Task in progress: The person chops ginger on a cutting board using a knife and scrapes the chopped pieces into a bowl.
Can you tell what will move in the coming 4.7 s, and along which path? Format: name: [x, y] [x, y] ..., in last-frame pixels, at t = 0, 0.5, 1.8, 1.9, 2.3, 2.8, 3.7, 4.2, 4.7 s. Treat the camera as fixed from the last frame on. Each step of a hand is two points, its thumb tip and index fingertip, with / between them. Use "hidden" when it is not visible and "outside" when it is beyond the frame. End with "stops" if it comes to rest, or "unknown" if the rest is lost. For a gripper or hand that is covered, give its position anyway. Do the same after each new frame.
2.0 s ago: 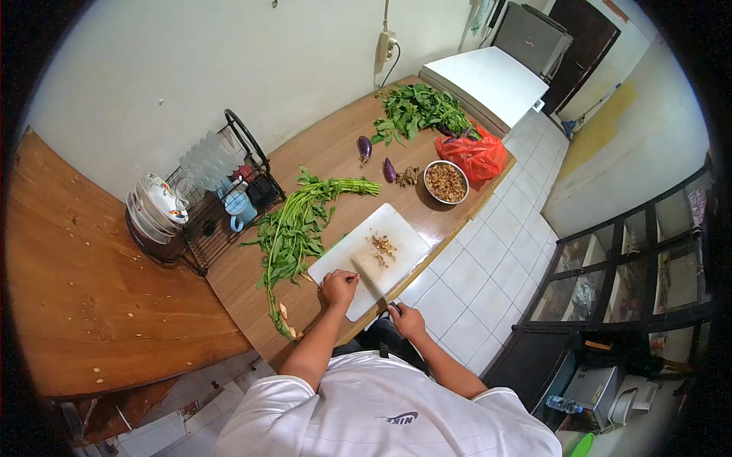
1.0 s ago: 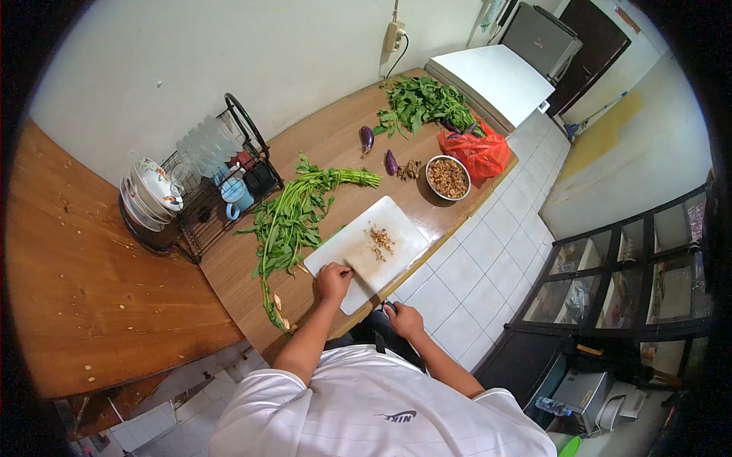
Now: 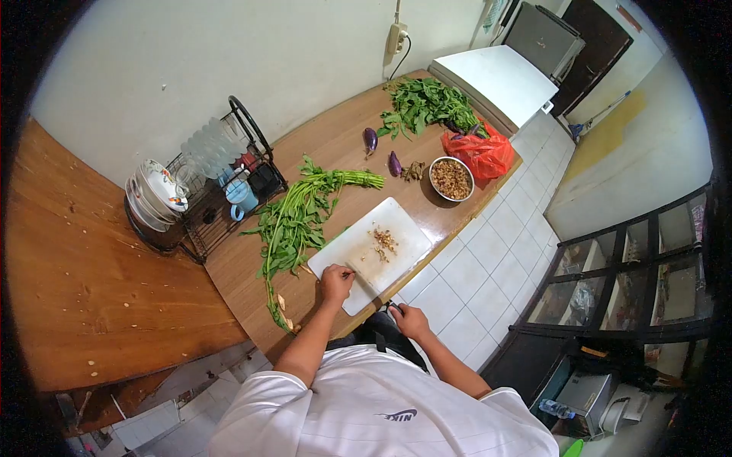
kitchen knife with black handle: [373, 291] [376, 286] [379, 290] [379, 289] [384, 290] [377, 284] [383, 287] [398, 277] [408, 278]
small piece of ginger: [351, 272] [349, 271] [353, 263] [354, 264] [355, 260] [350, 257] [352, 266] [358, 254] [364, 243]
left hand: [352, 275]/[351, 272] [353, 275]/[351, 273] [358, 265]/[355, 263] [359, 266]/[356, 263] [357, 263]/[355, 260] [356, 263]/[347, 252] [357, 267]/[355, 263] [364, 266]/[348, 254] [376, 247]/[366, 236]
right hand: [390, 307]/[399, 315] [389, 301]/[397, 307] [393, 308]/[401, 317] [394, 309]/[401, 318] [397, 311]/[403, 321] [387, 300]/[395, 308] [399, 305]/[405, 313] [414, 297]/[421, 299] [425, 301]/[433, 300]

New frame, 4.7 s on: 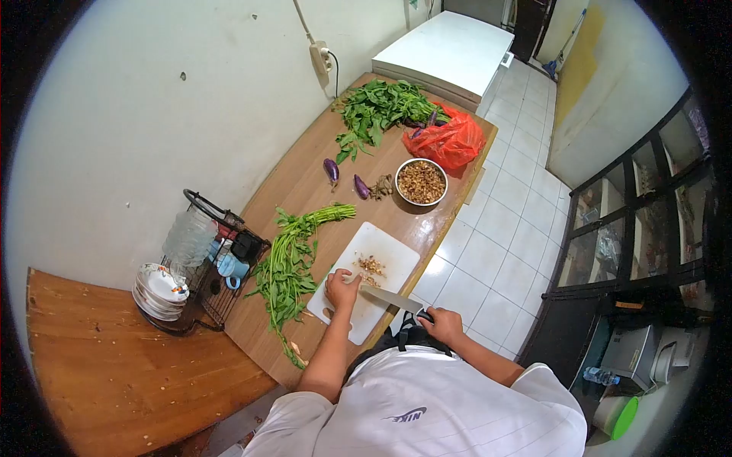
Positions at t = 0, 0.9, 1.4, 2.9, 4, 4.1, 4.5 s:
kitchen knife with black handle: [398, 300] [388, 285] [383, 301] [380, 308] [376, 304] [377, 305] [382, 311]
small piece of ginger: [349, 278] [342, 311] [346, 297] stops
left hand: [361, 278]/[349, 270] [349, 314]/[341, 306] [354, 299]/[348, 293] stops
right hand: [419, 319]/[429, 315] [404, 299]/[413, 301] [403, 313]/[412, 314] [401, 317]/[411, 321] [391, 315]/[401, 318] [393, 316]/[403, 318] [400, 321]/[410, 323]

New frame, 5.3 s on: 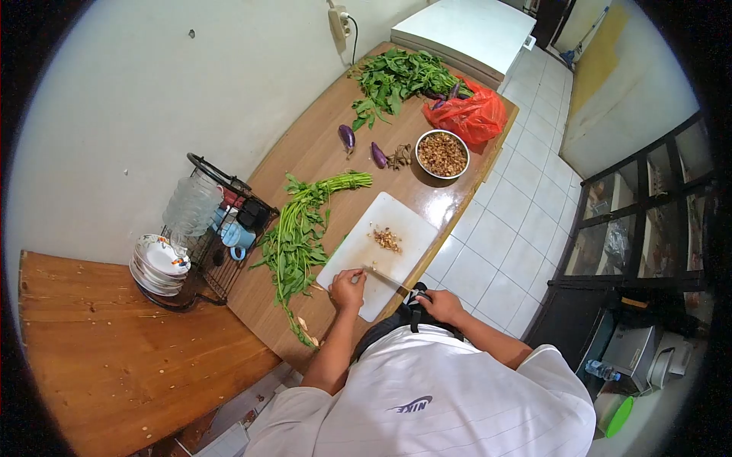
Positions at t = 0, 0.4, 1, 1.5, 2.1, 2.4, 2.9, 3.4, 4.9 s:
kitchen knife with black handle: [398, 286] [394, 288] [392, 289] [383, 284] [389, 290] [386, 286] [389, 291] [393, 288] [405, 274]
right hand: [418, 298]/[426, 299] [411, 300]/[421, 302] [412, 300]/[422, 302] [401, 296]/[413, 298] [408, 303]/[419, 304] [403, 298]/[414, 300] [409, 302]/[421, 305] [412, 300]/[423, 302] [425, 292]/[435, 289]

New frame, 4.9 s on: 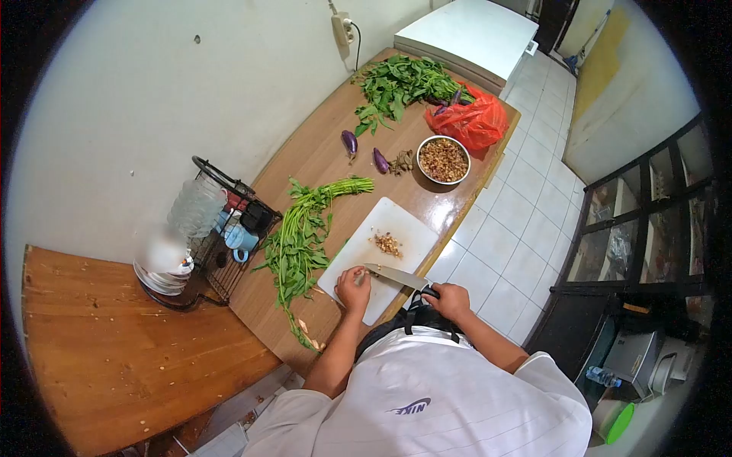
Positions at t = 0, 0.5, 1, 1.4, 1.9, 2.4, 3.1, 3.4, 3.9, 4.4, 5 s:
kitchen knife with black handle: [405, 279] [406, 288] [396, 277] [400, 264] [411, 271] [408, 277] [383, 298] [387, 301] [388, 291] [384, 296] [384, 298]
small piece of ginger: [359, 276] [355, 266] [345, 285] [349, 285] hidden hidden hidden hidden hidden hidden hidden
small piece of ginger: [318, 289] [318, 289] [318, 289] [318, 289] [318, 289] [318, 290] [318, 292] [324, 301] [357, 275] stops
left hand: [371, 273]/[364, 268] [367, 264]/[357, 261] [354, 280]/[349, 281] [359, 280]/[354, 281] [384, 253]/[381, 250] [328, 287]/[319, 278] [316, 296]/[312, 289] [322, 300]/[318, 299] [360, 278]/[359, 275] stops
right hand: [424, 296]/[434, 293] [428, 303]/[437, 297] [414, 291]/[425, 296] [418, 280]/[427, 283] [425, 292]/[435, 291] [425, 299]/[436, 299] [402, 317]/[414, 315] [403, 324]/[414, 319] [402, 313]/[410, 313] [399, 314]/[409, 318] [401, 314]/[412, 320]

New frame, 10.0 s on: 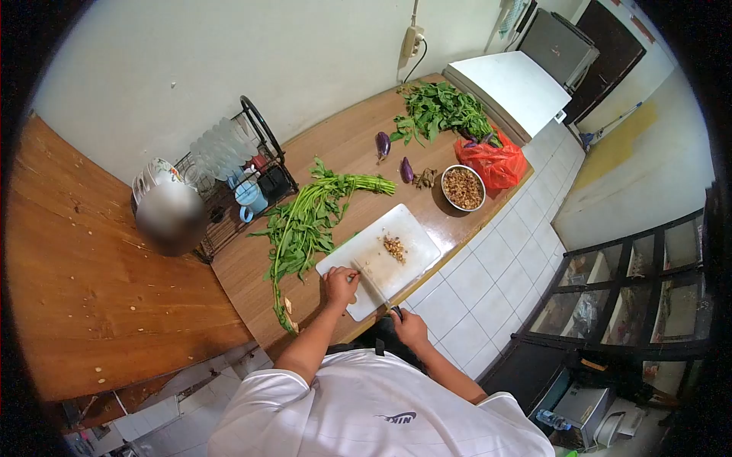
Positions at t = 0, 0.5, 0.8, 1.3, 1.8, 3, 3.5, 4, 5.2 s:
kitchen knife with black handle: [380, 294] [378, 292] [381, 297] [379, 293] [373, 296] [395, 283] [395, 282] [405, 275] [442, 240]
white plastic cutting board: [380, 260] [380, 260] [380, 260] [380, 260] [380, 260] [380, 260] [378, 263] [373, 266] [407, 224]
pile of chopped ginger bits: [395, 248] [395, 248] [395, 248] [395, 248] [395, 248] [395, 248] [390, 252] [385, 253] [427, 214]
left hand: [358, 276]/[356, 274] [357, 277]/[355, 275] [356, 277]/[354, 275] [356, 278]/[354, 276] [353, 278]/[351, 277] [344, 290]/[333, 280] [342, 285]/[324, 283] [332, 276]/[318, 276] [377, 220]/[370, 208]
right hand: [392, 312]/[399, 317] [392, 310]/[401, 317] [395, 314]/[405, 321] [391, 311]/[399, 317] [386, 317]/[395, 323] [406, 303]/[414, 309] [412, 298]/[417, 303] [422, 292]/[424, 296] [457, 261]/[457, 269]

